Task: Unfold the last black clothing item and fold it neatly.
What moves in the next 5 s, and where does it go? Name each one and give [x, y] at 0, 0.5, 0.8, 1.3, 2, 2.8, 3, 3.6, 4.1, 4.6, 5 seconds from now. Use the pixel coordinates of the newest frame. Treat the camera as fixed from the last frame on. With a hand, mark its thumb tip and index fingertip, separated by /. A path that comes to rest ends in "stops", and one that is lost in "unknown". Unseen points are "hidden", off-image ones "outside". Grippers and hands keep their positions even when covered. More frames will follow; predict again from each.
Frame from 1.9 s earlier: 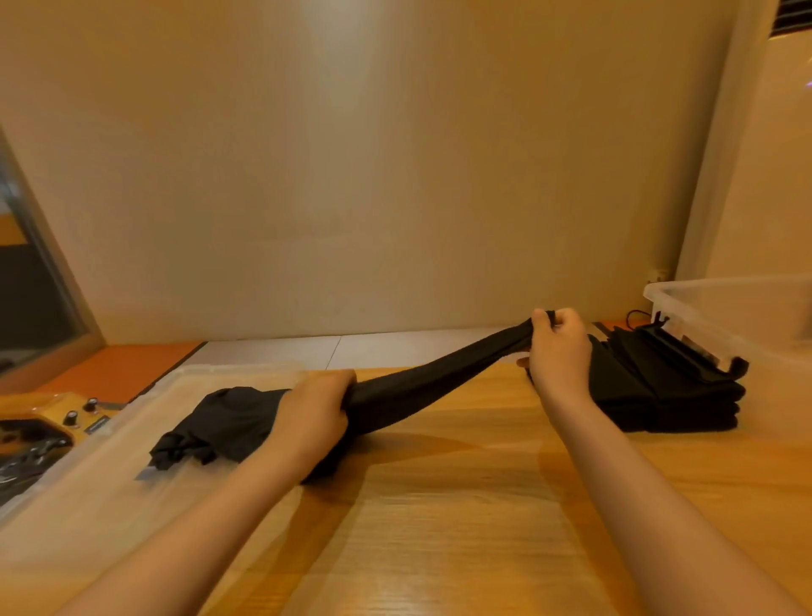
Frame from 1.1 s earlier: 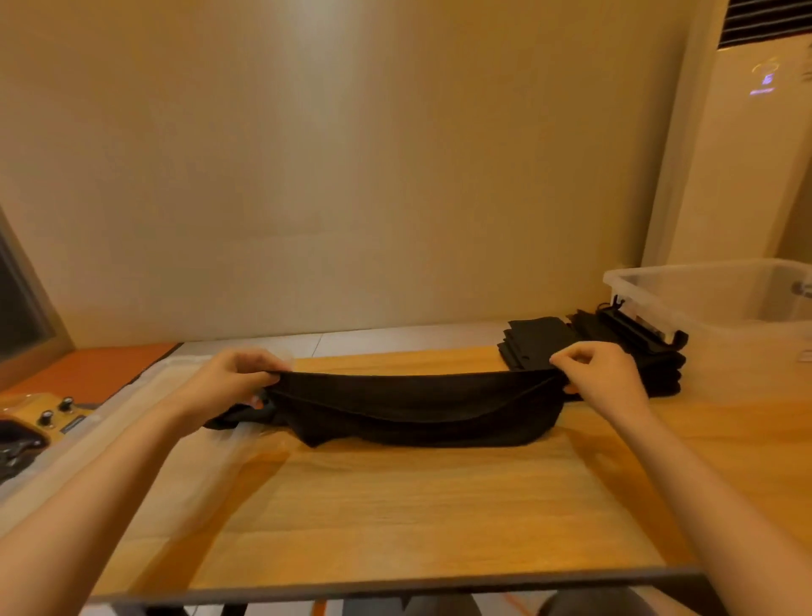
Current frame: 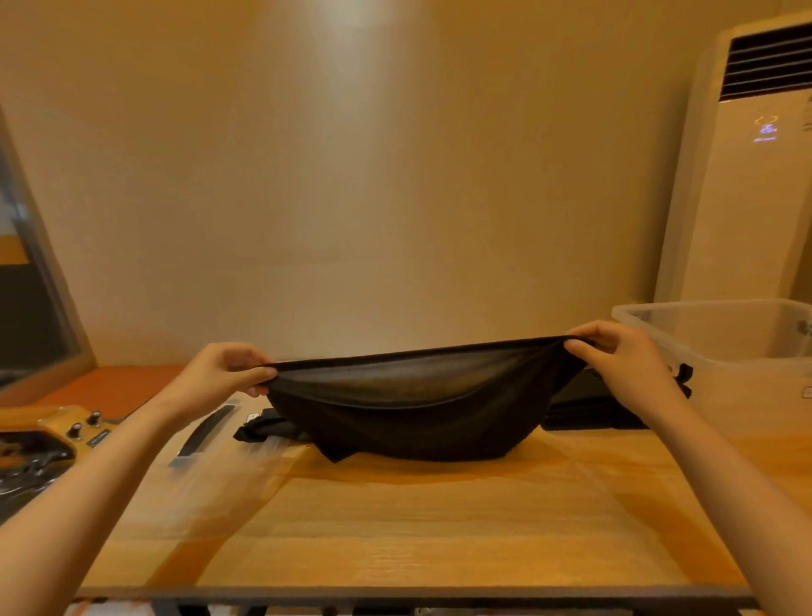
black sleeveless shirt: [412, 406] [402, 443] [401, 445] [394, 446] [400, 451] [421, 491] [423, 511] [415, 431] [392, 201] [394, 228] [407, 316]
left hand: [270, 374]/[278, 369] [291, 468]/[302, 461] [280, 473]/[290, 460] [263, 434]/[270, 426] [261, 444]/[270, 432] [247, 588]/[255, 569] [227, 596]/[241, 575] [273, 376]/[283, 374] [190, 31]/[199, 34] [203, 64]/[212, 67] [273, 189]/[278, 195]
right hand: [566, 339]/[560, 335] [539, 474]/[539, 449] [531, 488]/[527, 456] [528, 463]/[524, 452] [552, 450]/[551, 444] [626, 601]/[610, 547] [659, 596]/[638, 576] [540, 358]/[521, 359] [561, 30]/[545, 19] [578, 47]/[561, 39] [532, 178]/[521, 175]

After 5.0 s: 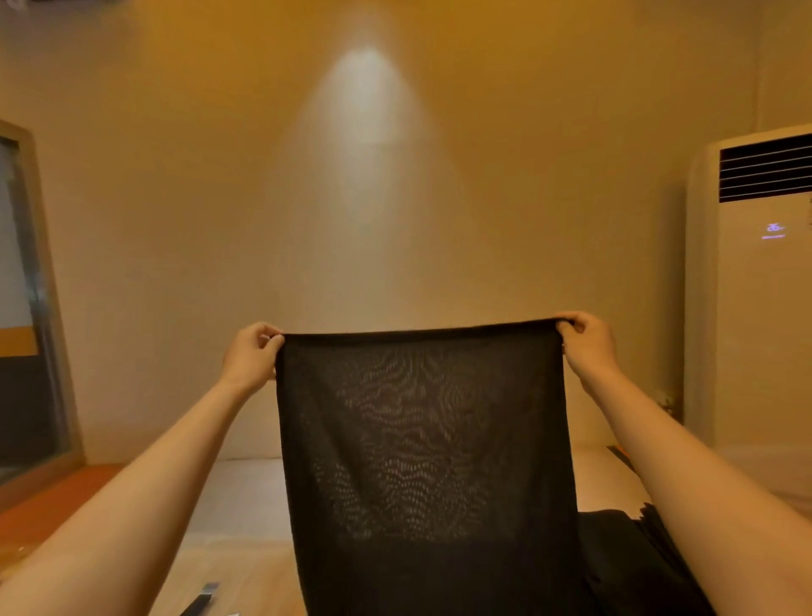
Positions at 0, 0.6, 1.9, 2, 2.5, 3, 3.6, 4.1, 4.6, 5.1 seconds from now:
black sleeveless shirt: [428, 489] [419, 366] outside outside outside outside outside outside outside outside
left hand: [279, 335]/[284, 341] [244, 257]/[251, 258] outside outside outside outside outside outside outside outside
right hand: [562, 321]/[549, 318] [594, 238]/[581, 232] outside outside outside outside outside outside outside outside

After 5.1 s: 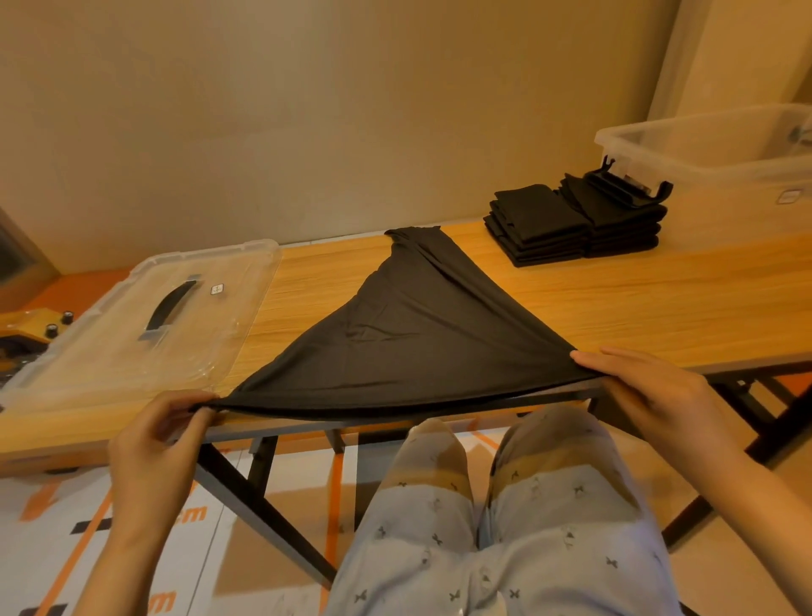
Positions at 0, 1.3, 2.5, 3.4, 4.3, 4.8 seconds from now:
black sleeveless shirt: [412, 338] [297, 8] [403, 428] [359, 181] [305, 104] [323, 233]
left hand: [213, 413]/[221, 392] outside [142, 380]/[145, 370] outside [44, 67]/[58, 55] [56, 245]/[72, 235]
right hand: [602, 375]/[576, 353] outside [681, 256]/[653, 248] outside outside [605, 90]/[570, 90]

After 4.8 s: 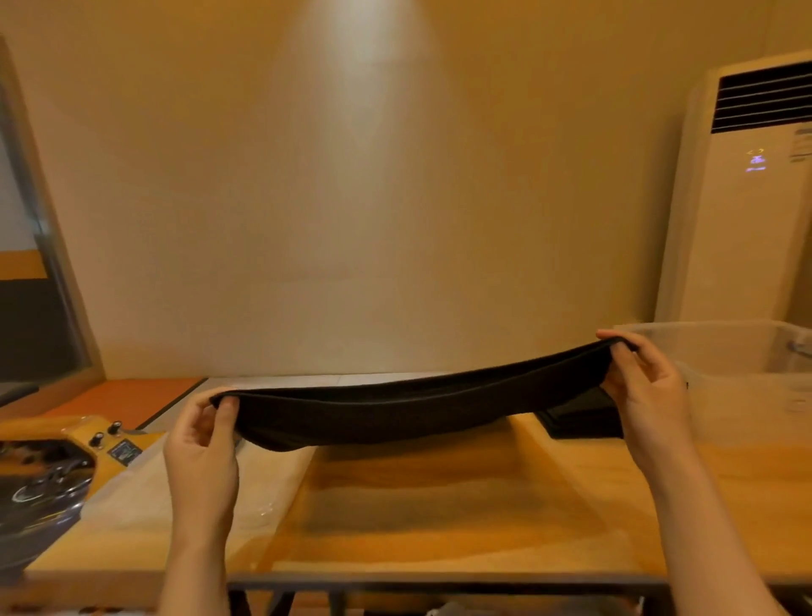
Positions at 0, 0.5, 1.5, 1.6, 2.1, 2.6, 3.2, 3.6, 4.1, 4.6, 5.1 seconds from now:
black sleeveless shirt: [419, 409] [443, 501] [452, 552] [446, 516] [425, 448] [428, 464] [428, 456] [436, 496] [422, 391] [442, 407] [449, 487]
left hand: [227, 393]/[242, 388] [245, 472]/[258, 464] [257, 495]/[273, 495] [259, 465]/[275, 464] [322, 358]/[316, 364] [347, 368]/[341, 357] [362, 582]/[357, 500] [302, 569]/[321, 554] [257, 310]/[266, 303] [421, 297]/[420, 294] [459, 429]/[449, 407]
right hand: [620, 341]/[595, 331] [661, 434]/[638, 435] [654, 475]/[632, 473] [630, 440]/[607, 436] [504, 347]/[508, 352] [483, 360]/[489, 346] [507, 551]/[493, 475] [558, 578]/[530, 541] [506, 336]/[491, 333] [542, 435]/[543, 429] [598, 528]/[594, 502]

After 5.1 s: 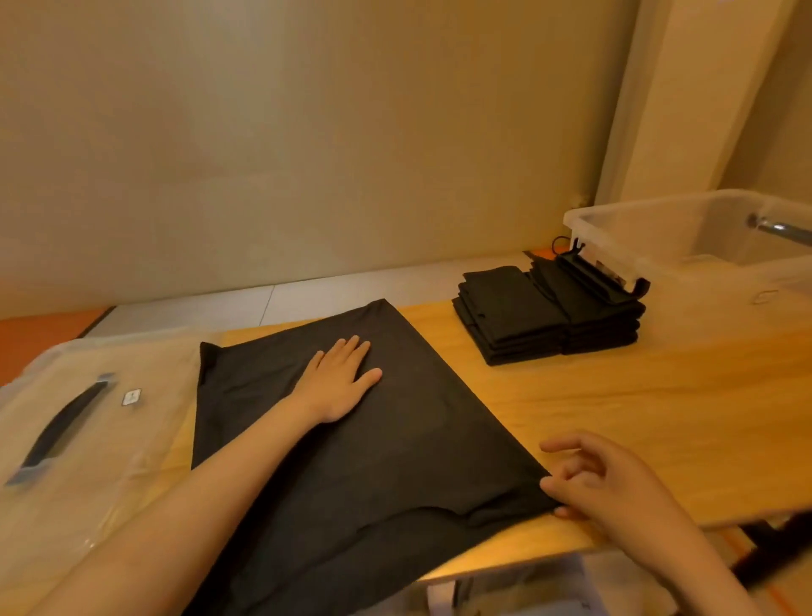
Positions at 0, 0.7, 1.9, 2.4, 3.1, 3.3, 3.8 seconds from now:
black sleeveless shirt: [362, 451] [348, 463] [368, 432] [349, 451] [352, 458] [350, 458] [361, 456]
left hand: [378, 367]/[366, 338] [370, 442]/[361, 384] [324, 391]/[312, 347] [301, 494]/[302, 427] [296, 571]/[297, 458] [322, 491]/[316, 417] [247, 520]/[247, 442]
right hand: [540, 492]/[536, 459] [458, 578]/[456, 512] [380, 402]/[385, 360] [371, 460]/[368, 406] [376, 493]/[390, 417] [352, 471]/[349, 409] [445, 447]/[444, 398]

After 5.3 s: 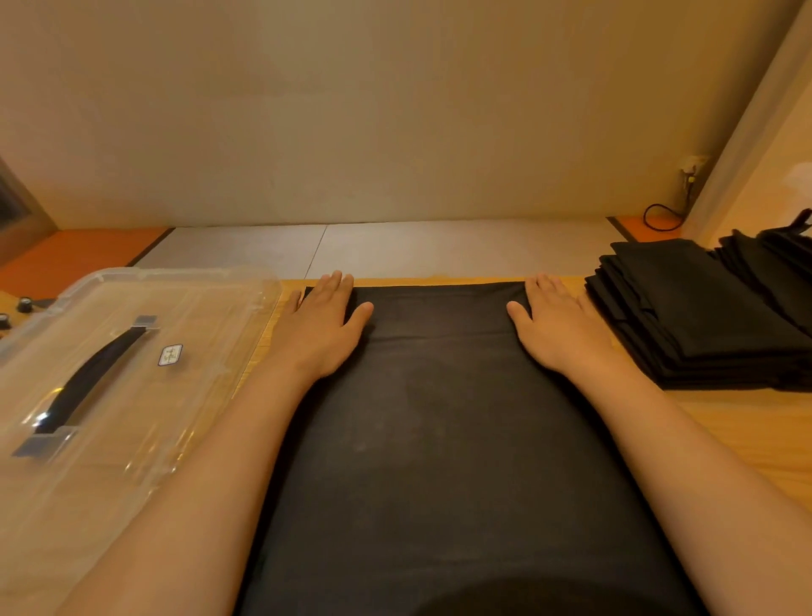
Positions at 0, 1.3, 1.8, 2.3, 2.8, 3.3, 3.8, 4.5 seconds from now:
black sleeveless shirt: [444, 451] [449, 484] [451, 500] [460, 560] [458, 474] [439, 388] [446, 384] [440, 377]
left hand: [363, 305]/[347, 270] outside/[272, 596] unknown
right hand: [513, 300]/[533, 272] outside/[705, 609] outside outside outside/[737, 487] [556, 297]/[548, 285] [552, 282]/[554, 247] [509, 308]/[509, 274]

